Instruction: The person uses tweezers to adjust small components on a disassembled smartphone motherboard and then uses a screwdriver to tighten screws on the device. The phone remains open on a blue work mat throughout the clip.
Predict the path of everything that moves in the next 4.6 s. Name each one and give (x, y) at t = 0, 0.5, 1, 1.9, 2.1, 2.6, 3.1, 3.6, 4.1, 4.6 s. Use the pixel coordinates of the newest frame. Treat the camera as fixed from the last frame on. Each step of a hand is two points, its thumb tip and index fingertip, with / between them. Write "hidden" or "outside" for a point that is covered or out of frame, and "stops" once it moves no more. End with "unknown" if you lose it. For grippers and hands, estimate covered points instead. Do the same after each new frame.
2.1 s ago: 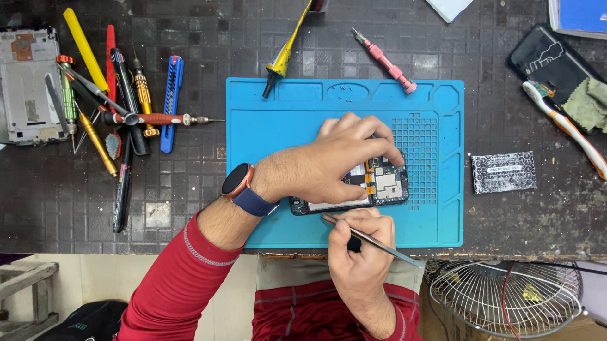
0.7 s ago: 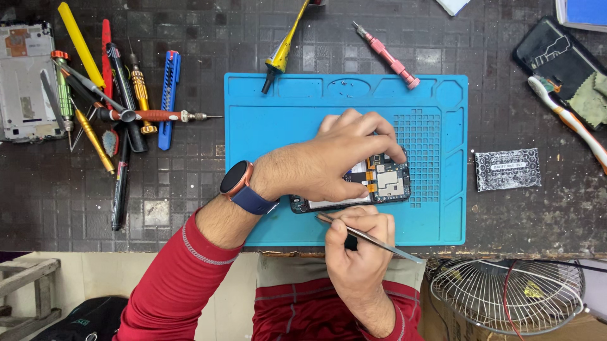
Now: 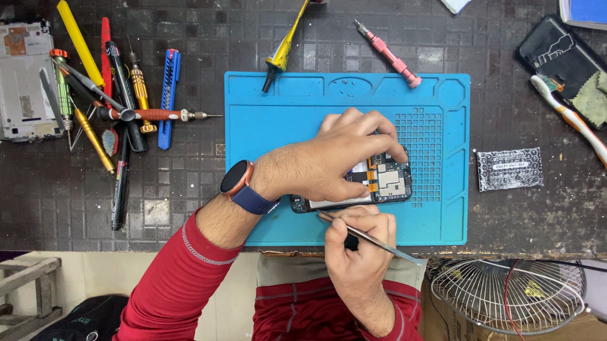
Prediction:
metal tweezers: (371, 239) (366, 239) (364, 241) (365, 234) (363, 234) (365, 233) (363, 233) (364, 232) (360, 232) (376, 239)
right hand: (333, 218)/(347, 221) (330, 219)/(343, 221) (329, 218)/(340, 220) (327, 217)/(336, 219) (328, 218)/(335, 219) (327, 215)/(334, 218) (326, 216)/(335, 217) (326, 215)/(334, 215) (323, 213)/(333, 213) (336, 220)/(348, 218)

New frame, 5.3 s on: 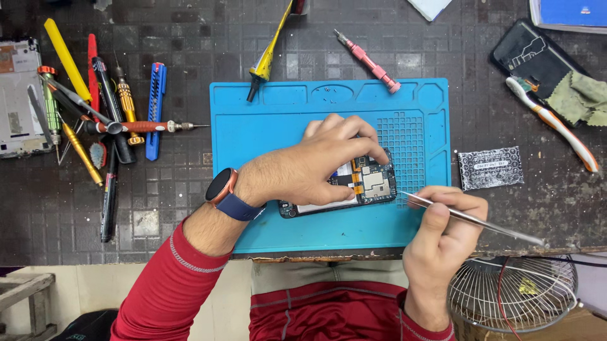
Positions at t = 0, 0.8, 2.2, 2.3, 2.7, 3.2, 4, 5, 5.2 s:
opened smartphone: (345, 184) (345, 184) (347, 182) (347, 183) (349, 184) (352, 183) (360, 183) (319, 185) (336, 192)
metal tweezers: (471, 219) (461, 217) (466, 222) (465, 224) (467, 228) (467, 227) (470, 229) (481, 228) (485, 229)
left hand: (345, 196)/(383, 163) (344, 209)/(383, 163) (344, 212)/(387, 160) (343, 217)/(387, 160) (344, 219)/(392, 160) (355, 215)/(383, 140) (354, 215)/(379, 140) (315, 154)/(312, 126) (296, 165)/(306, 144)
right hand: (436, 201)/(439, 203) (428, 201)/(435, 200) (427, 208)/(430, 204) (427, 209)/(429, 206) (428, 212)/(430, 208) (427, 211)/(429, 209) (431, 211)/(431, 207) (444, 215)/(440, 210) (448, 217)/(444, 212)

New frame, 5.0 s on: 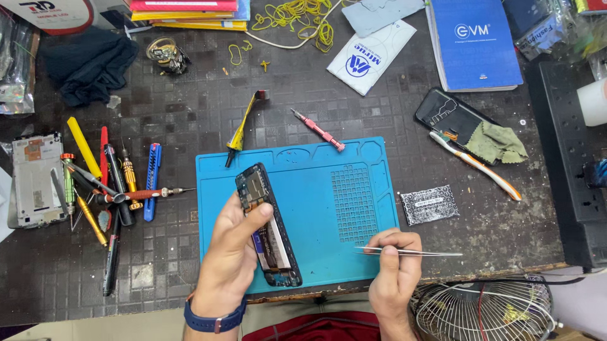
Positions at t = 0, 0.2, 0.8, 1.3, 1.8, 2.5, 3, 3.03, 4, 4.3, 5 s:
opened smartphone: (269, 227) (284, 232) (261, 237) (266, 241) (281, 240) stops
metal tweezers: (410, 252) (413, 252) (414, 254) (422, 257) (493, 202) (483, 205) stops
small black plastic cover piece: (443, 112) (443, 112) (443, 112) (443, 112) (443, 112) (443, 112) (460, 111) (461, 112) (355, 231) (339, 231) (330, 240)
left hand: (268, 205)/(269, 184) (258, 215)/(267, 198) (265, 252)/(232, 235) (291, 267)/(244, 242) (274, 299)/(267, 260) (262, 303)/(270, 268) (285, 312)/(274, 271) (290, 314)/(275, 272) (312, 173)/(315, 164) (309, 176)/(311, 167) (313, 186)/(315, 178)
right hand: (387, 246)/(385, 243) (391, 248)/(389, 244) (398, 249)/(395, 246) (410, 252)/(403, 252) (489, 225)/(500, 212) (463, 122)/(449, 114) (450, 122)/(457, 111) (450, 121)/(458, 111) (352, 245)/(354, 200) (336, 250)/(337, 208) (330, 273)/(328, 212)

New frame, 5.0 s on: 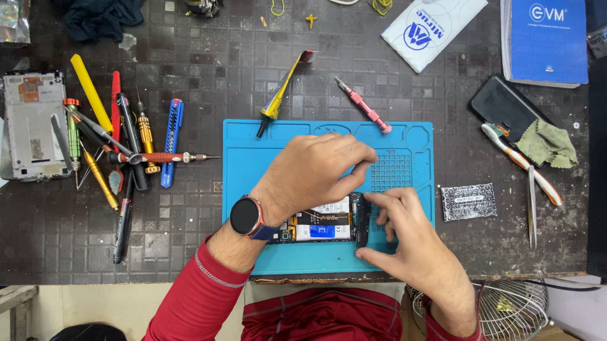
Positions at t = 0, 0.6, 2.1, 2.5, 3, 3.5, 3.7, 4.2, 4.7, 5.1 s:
opened smartphone: (315, 222) (315, 222) (329, 217) (321, 221) (312, 242) (403, 278) (384, 271) (361, 251) (362, 251) (384, 255)
small black plastic cover piece: (362, 223) (358, 220) (355, 218) (351, 218) (357, 234) (414, 287) (390, 283) (366, 287) (367, 282) (394, 258)
left hand: (363, 167)/(367, 159) (365, 175)/(368, 165) (349, 232)/(352, 186) (323, 247)/(327, 195) (332, 233)/(336, 228) (382, 275)/(390, 263) (386, 264)/(375, 254) (354, 300)/(365, 270) (351, 289)/(356, 266) (395, 266)/(391, 243)
right hand: (359, 257)/(365, 194) (357, 251)/(356, 192) (349, 250)/(356, 192) (347, 248)/(360, 196) (355, 235)/(359, 225) (412, 297)/(426, 256) (400, 278)/(403, 252) (380, 277)/(384, 259) (375, 277)/(380, 259) (392, 262)/(399, 244)

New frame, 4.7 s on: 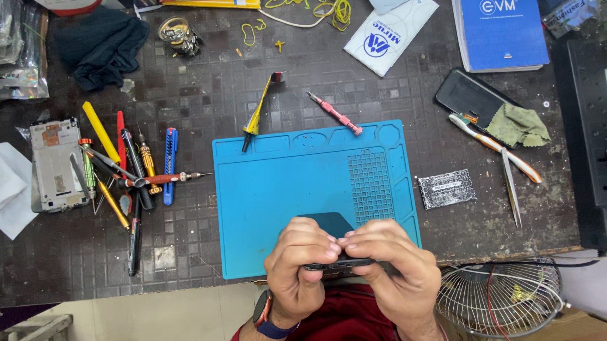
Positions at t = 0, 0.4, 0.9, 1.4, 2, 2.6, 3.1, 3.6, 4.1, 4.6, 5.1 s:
opened smartphone: (330, 239) (349, 240) (317, 219) (313, 221) (311, 224) (311, 224) (311, 224) (311, 224) (311, 224) (311, 224) (319, 226)
small black plastic cover piece: (340, 268) (364, 243) (363, 224) (362, 228) (358, 225) stops
pink precision screwdriver: (336, 114) (336, 114) (336, 114) (336, 114) (373, 104) (358, 114) (353, 116) (347, 117) (346, 118) (411, 171) (406, 221)
left hand: (317, 272)/(327, 253) (352, 246)/(352, 227) (371, 211)/(368, 194) (367, 213)/(365, 201) (364, 215)/(363, 199) (291, 147)/(291, 135) (288, 147)/(290, 134) (289, 148)/(291, 137) (288, 149)/(290, 138) (310, 180)/(311, 167) (335, 243)/(334, 207)
right hand: (348, 263)/(351, 246) (367, 250)/(372, 232) (363, 234)/(375, 213) (359, 137)/(369, 117) (384, 102)/(392, 99) (349, 119)/(377, 90) (344, 120)/(369, 95) (339, 120)/(361, 99) (338, 121)/(360, 99) (395, 175)/(433, 150) (388, 223)/(427, 204)

